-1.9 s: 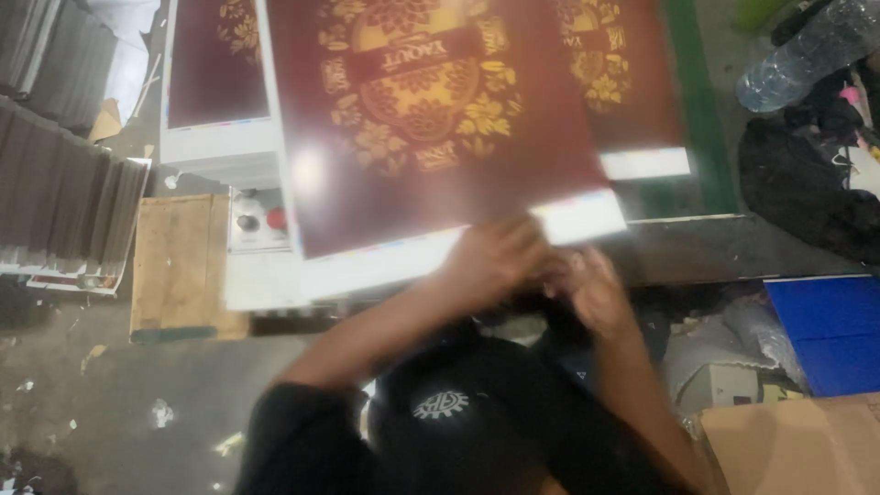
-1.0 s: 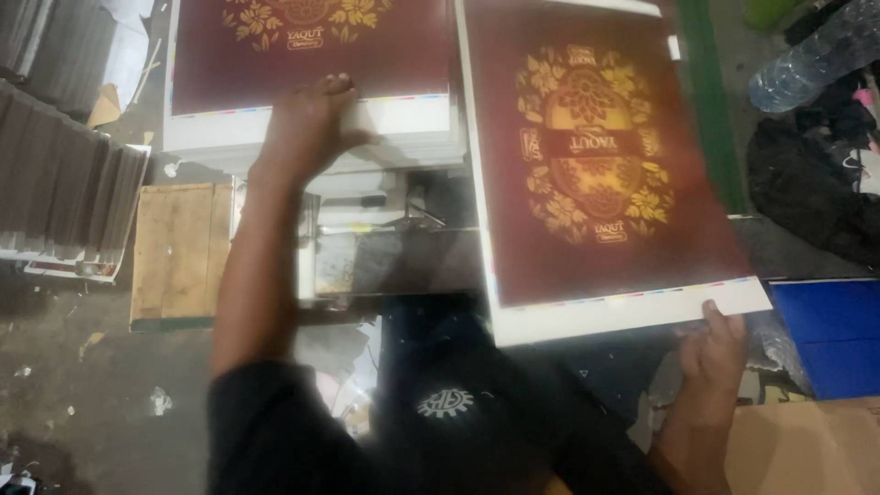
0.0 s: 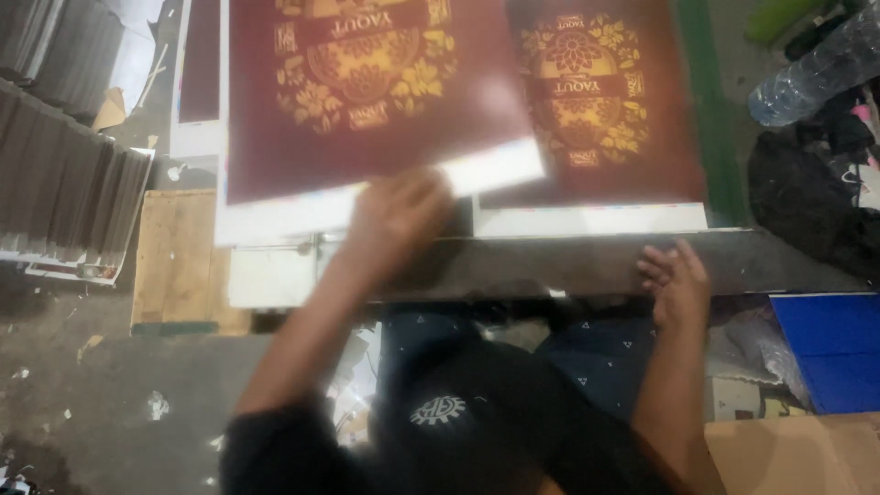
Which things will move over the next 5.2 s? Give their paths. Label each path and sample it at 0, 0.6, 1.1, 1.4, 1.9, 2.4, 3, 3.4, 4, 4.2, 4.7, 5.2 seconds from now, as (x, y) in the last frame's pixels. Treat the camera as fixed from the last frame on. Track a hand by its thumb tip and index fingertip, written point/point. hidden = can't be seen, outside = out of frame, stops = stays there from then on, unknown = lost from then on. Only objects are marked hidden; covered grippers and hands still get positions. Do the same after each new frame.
maroon and gold printed sheet: (369, 76) (474, 111) (594, 154) (604, 176) (589, 141) (638, 32) (638, 32) (638, 32) hidden hidden hidden hidden
maroon and gold printed sheet: (198, 66) (198, 66) (198, 66) (311, 39) (322, 67) (331, 73) hidden (551, 136) (598, 157) (586, 125) (615, 62) (615, 62)
maroon and gold printed sheet: hidden hidden hidden hidden (195, 59) (195, 59) (195, 59) (195, 59) (291, 33) (309, 52) (366, 87) (480, 112)
left hand: (444, 200)/(439, 190) (531, 259)/(529, 221) (368, 145)/(351, 94) (353, 97)/(353, 93) (372, 140)/(369, 147) (403, 177)/(403, 169) (516, 245)/(513, 220) (376, 128)/(373, 96) (332, 71)/(337, 83) (344, 94)/(351, 123) (466, 230)/(461, 225) (501, 227)/(491, 208)
right hand: (675, 254)/(677, 240) (607, 250)/(600, 240) (696, 298)/(701, 280) (702, 309)/(706, 297) (677, 264)/(681, 256) (660, 226)/(653, 220) (592, 237)/(584, 228) (682, 280)/(685, 260) (692, 289)/(696, 275) (675, 245)/(679, 233) (612, 245)/(615, 228) (622, 250)/(621, 240)

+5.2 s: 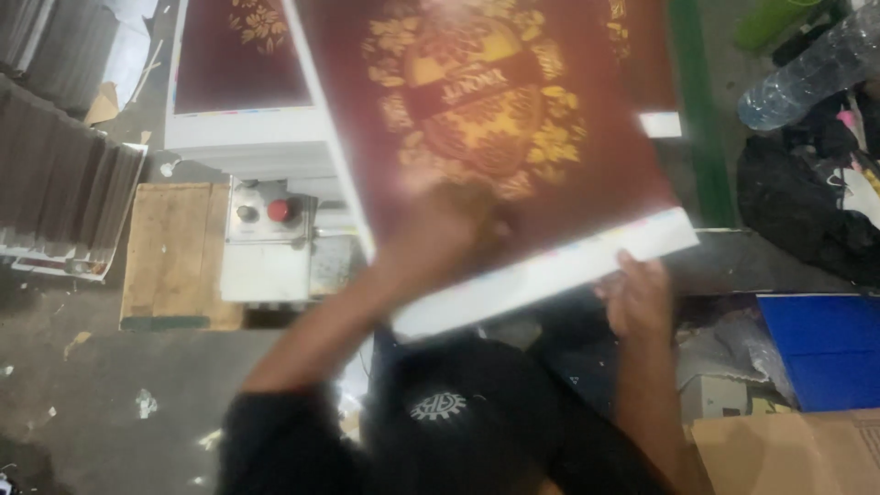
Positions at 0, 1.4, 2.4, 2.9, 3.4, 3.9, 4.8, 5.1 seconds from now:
maroon and gold printed sheet: (478, 113) (587, 101) (577, 48) (571, 15) hidden hidden hidden hidden
maroon and gold printed sheet: (236, 58) (343, 69) (560, 132) (609, 169) (588, 126) (628, 46) stops
maroon and gold printed sheet: hidden (191, 59) (191, 59) (309, 37) (340, 65) (393, 78) (587, 150) (605, 170)
maroon and gold printed sheet: hidden hidden hidden hidden (197, 60) (197, 60) (197, 60) (299, 42)
left hand: (499, 227)/(489, 209) (401, 155)/(402, 148) (404, 118)/(399, 106) (354, 91)/(352, 94) (395, 139)/(394, 149) (488, 240)/(484, 229) (368, 140)/(353, 89) (346, 87)/(342, 90)
right hand: (618, 251)/(618, 240) (675, 217)/(675, 205) (671, 279)/(672, 269) (699, 301)/(700, 296) (672, 243)/(672, 236) (618, 257)/(618, 238) (692, 299)/(694, 287) (704, 306)/(709, 294)

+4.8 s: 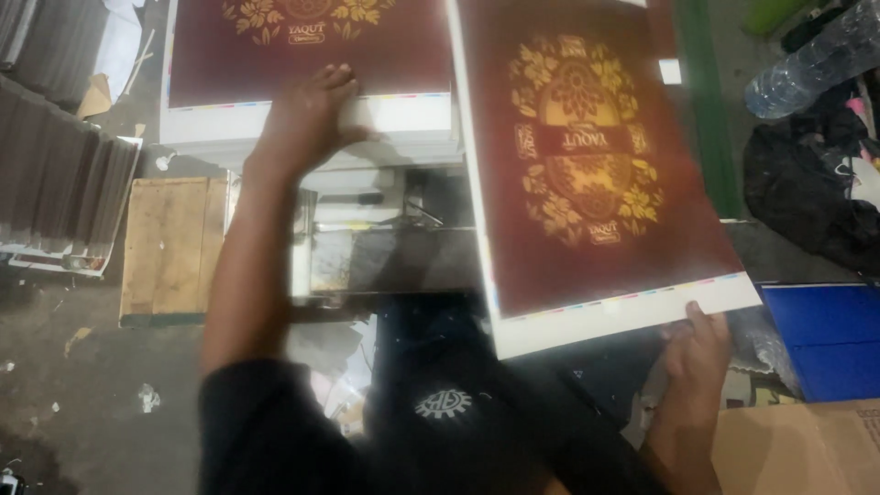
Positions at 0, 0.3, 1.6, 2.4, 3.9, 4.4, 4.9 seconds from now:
maroon and gold printed sheet: (588, 151) (606, 171) (647, 62) (647, 62) hidden hidden hidden
maroon and gold printed sheet: (305, 44) (300, 40) (451, 93) (604, 168) (641, 55) stops
maroon and gold printed sheet: hidden hidden (227, 50) (227, 50) (451, 95) (578, 139) (604, 165)
maroon and gold printed sheet: hidden hidden hidden hidden (221, 48) (221, 48) (273, 24)
left hand: (369, 138)/(354, 85) (347, 84)/(343, 87) (556, 293)/(552, 266) (370, 145)/(353, 87) (511, 219)/(501, 193) (366, 139)/(352, 87) (313, 51)/(323, 62)
right hand: (690, 301)/(692, 289) (702, 309)/(707, 297) (587, 247)/(577, 229) (702, 303)/(706, 292) (596, 241)/(587, 234) (698, 292)/(699, 280) (702, 304)/(702, 300)

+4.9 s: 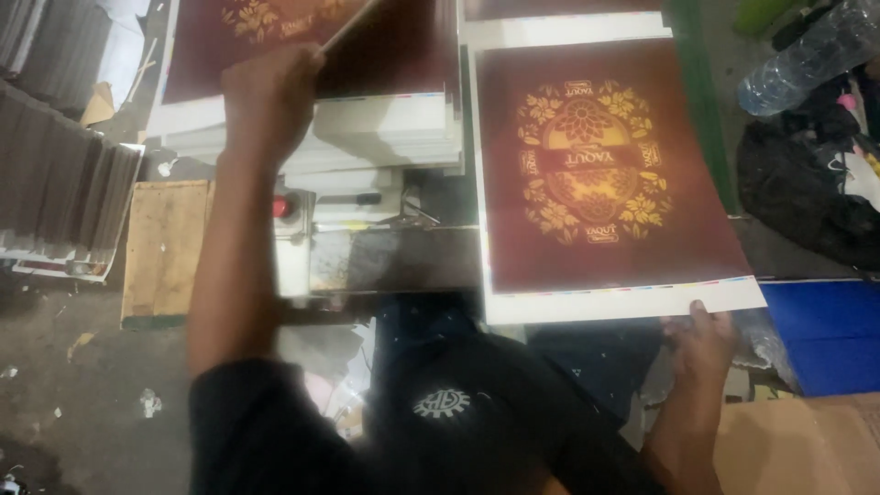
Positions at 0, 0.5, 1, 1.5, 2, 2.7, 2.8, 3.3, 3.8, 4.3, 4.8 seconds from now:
maroon and gold printed sheet: (598, 168) (589, 110) (630, 55) (630, 55) (630, 55) hidden hidden hidden hidden hidden hidden
maroon and gold printed sheet: (268, 30) (348, 67) (424, 87) (525, 110) (600, 162) (579, 114) (584, 103) (635, 54) (635, 54) (635, 54) hidden
maroon and gold printed sheet: (392, 58) (392, 58) (392, 58) (392, 58) (304, 46) (339, 66) (346, 68) (425, 86) (531, 114) (596, 162) (581, 132)
maroon and gold printed sheet: hidden hidden hidden hidden hidden (188, 61) (188, 61) (188, 61) (188, 61) (299, 42) (322, 54)
left hand: (308, 56)/(318, 67) (422, 154)/(418, 145) (520, 261)/(523, 245) (403, 125)/(406, 127) (364, 128)/(348, 95) (392, 124)/(386, 144) (407, 146)/(403, 146) (535, 260)/(533, 244) (402, 135)/(395, 115) (360, 112)/(349, 102) (375, 110)/(372, 139)
right hand: (697, 303)/(696, 299) (672, 237)/(672, 226) (576, 260)/(562, 238) (656, 264)/(658, 246) (697, 304)/(700, 292) (671, 238)/(674, 226) (672, 231)/(674, 220) (573, 255)/(564, 233) (651, 266)/(649, 255) (686, 300)/(687, 291) (669, 260)/(672, 249)

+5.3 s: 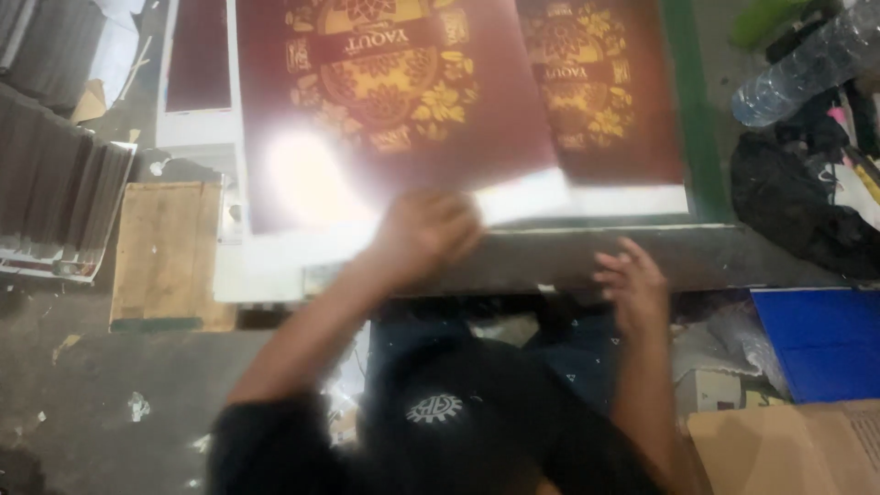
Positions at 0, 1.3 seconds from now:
maroon and gold printed sheet: (385, 83) (593, 174)
left hand: (478, 231)/(467, 227) (369, 133)/(347, 99)
right hand: (624, 257)/(623, 242) (695, 306)/(698, 295)

